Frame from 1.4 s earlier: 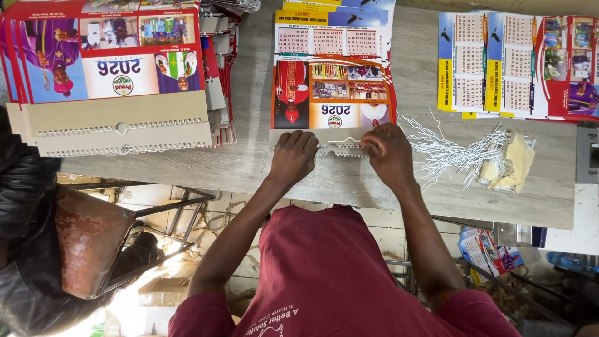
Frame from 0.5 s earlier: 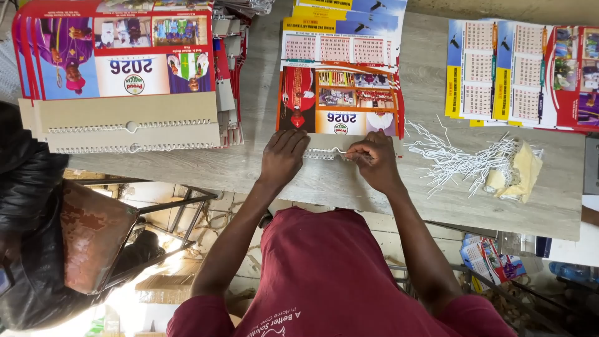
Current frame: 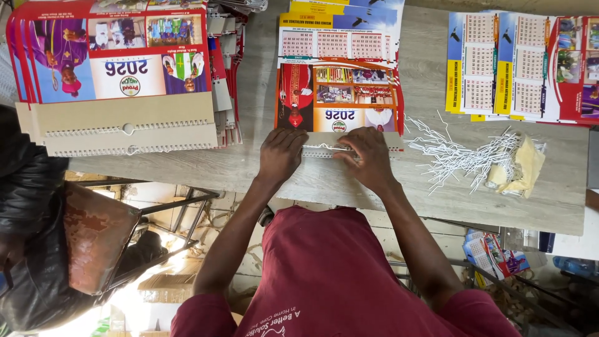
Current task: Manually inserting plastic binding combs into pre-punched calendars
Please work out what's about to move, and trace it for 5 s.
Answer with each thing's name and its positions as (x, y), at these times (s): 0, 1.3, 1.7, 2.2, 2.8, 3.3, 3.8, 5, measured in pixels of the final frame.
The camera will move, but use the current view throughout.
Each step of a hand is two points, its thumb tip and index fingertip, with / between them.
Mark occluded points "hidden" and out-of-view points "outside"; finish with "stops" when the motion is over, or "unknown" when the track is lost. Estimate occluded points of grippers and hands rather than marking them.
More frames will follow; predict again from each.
white wire hanger hook: (324, 146) (338, 148) (338, 149) (340, 145) (343, 139) (354, 140) hidden hidden
left hand: (302, 137)/(307, 137) (339, 148)/(330, 146) (340, 151)/(331, 144) (333, 157)/(338, 152) (330, 137)/(328, 135) (349, 141)/(342, 139) (341, 148)/(346, 144) (277, 205)/(280, 203)
right hand: (336, 151)/(339, 145) (342, 146)/(345, 146) (337, 147)/(341, 147) (366, 150)/(347, 154) (365, 140)/(364, 136) (370, 137)/(362, 135) (364, 146)/(356, 164) unknown

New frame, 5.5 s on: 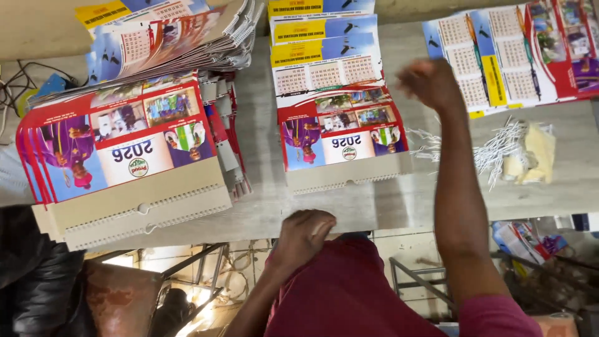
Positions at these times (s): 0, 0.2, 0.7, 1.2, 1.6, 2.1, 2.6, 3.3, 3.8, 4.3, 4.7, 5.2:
white wire hanger hook: hidden hidden hidden hidden outside (574, 182) (372, 164) (354, 178) (360, 179) (355, 183) (353, 185) (339, 189)
left hand: (332, 224)/(333, 224) (335, 210)/(336, 209) (340, 189)/(338, 175) (335, 190)/(336, 176) (347, 190)/(346, 178) (346, 189)/(348, 174) (321, 182)/(329, 175) (333, 187)/(331, 187) (336, 182)/(331, 181) (338, 187)/(331, 183) (336, 187)/(331, 183) (311, 185)/(315, 184)
right hand: (399, 76)/(396, 86) (445, 116)/(456, 116) (448, 129)/(456, 130) (455, 122)/(460, 125) outside outside (398, 166)/(395, 165) (373, 177)/(372, 177) (372, 178)/(374, 179) (371, 182)/(368, 185) (370, 186)/(366, 188) (351, 189)/(350, 191)

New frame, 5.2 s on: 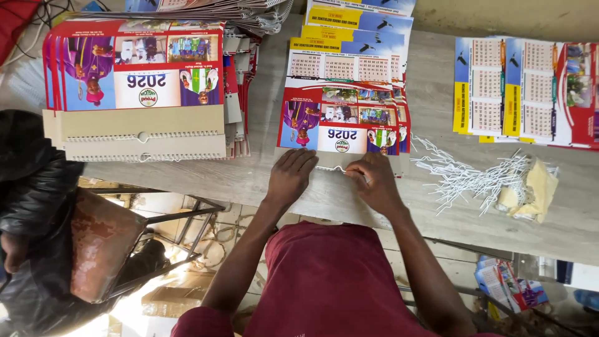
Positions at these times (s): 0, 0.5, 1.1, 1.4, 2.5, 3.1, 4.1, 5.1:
2026 calendar with purple-robed figure and grey header: (346, 105) (341, 102) (334, 97) (340, 99) (343, 89) (347, 90) (341, 91) hidden
white wire hanger hook: (337, 168) (335, 167) (340, 164) (347, 149) hidden hidden (353, 141) hidden
left hand: (311, 159)/(316, 158) (316, 159)/(319, 159) (330, 161)/(332, 159) (336, 148)/(342, 145) (345, 146)/(338, 143) (345, 152)/(341, 152) (340, 146)/(338, 144) outside
right hand: (349, 171)/(347, 173) (345, 168)/(348, 170) (343, 162)/(345, 160) (342, 144)/(350, 146) (386, 157)/(405, 142) outside (383, 145)/(390, 146) unknown

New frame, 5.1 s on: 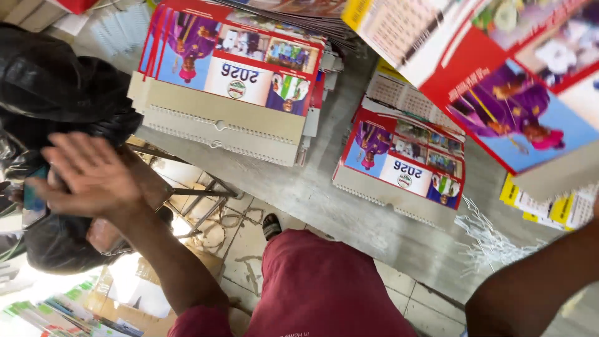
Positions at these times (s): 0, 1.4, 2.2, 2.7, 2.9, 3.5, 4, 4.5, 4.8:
2026 calendar with purple-robed figure and grey header: (404, 145) (404, 145) (404, 145) (413, 140) (411, 139) stops
white wire hanger hook: hidden hidden (504, 196) (425, 201) (417, 203) (403, 208) (390, 194) (389, 192) (406, 197)
left hand: (35, 194)/(39, 153) (373, 199)/(377, 192) (379, 206)/(388, 190) (383, 194)/(386, 192) (389, 198)/(387, 194) (390, 203)/(389, 197) (374, 186)/(377, 188) (373, 182)/(377, 184) (399, 193)/(402, 192)

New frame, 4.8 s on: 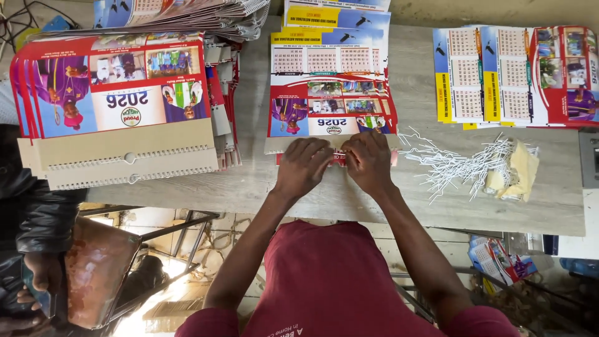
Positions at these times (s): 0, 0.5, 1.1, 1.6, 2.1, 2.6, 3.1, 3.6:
white wire hanger hook: (339, 153) (338, 152) (326, 147) (320, 150) (335, 153) stops
left hand: (329, 151)/(331, 150) (328, 153)/(333, 150) (311, 144)/(306, 141) (312, 147)/(307, 144) (332, 149)/(331, 148) (332, 148)/(326, 147) (338, 151)/(331, 149) (336, 156)/(330, 153)
right hand: (344, 148)/(343, 149) (341, 149)/(340, 149) (345, 152)/(343, 152) (338, 153)/(340, 146) (337, 151)/(339, 149) (337, 153)/(336, 139) (342, 156)/(340, 142) (341, 158)/(342, 147)

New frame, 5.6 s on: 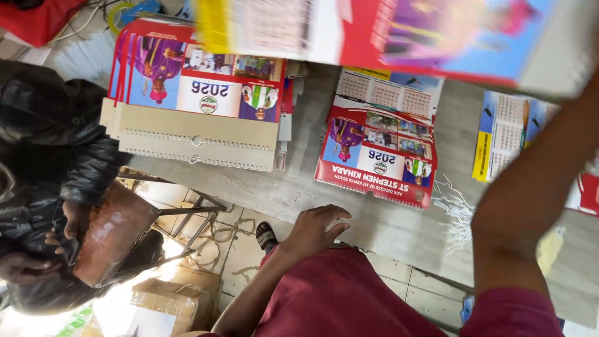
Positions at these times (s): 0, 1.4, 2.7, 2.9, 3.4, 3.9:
2026 calendar with purple-robed figure and grey header: (393, 28) (282, 18) stops
left hand: (348, 225)/(349, 217) (303, 227)/(266, 212) (579, 186)/(566, 197) (474, 282)/(469, 284) (343, 179)/(359, 174) (348, 177)/(351, 174)
right hand: (574, 99)/(573, 88) (459, 178)/(455, 179) (460, 185)/(460, 183) (460, 190)/(458, 191) (472, 164)/(475, 155) (338, 196)/(346, 180)

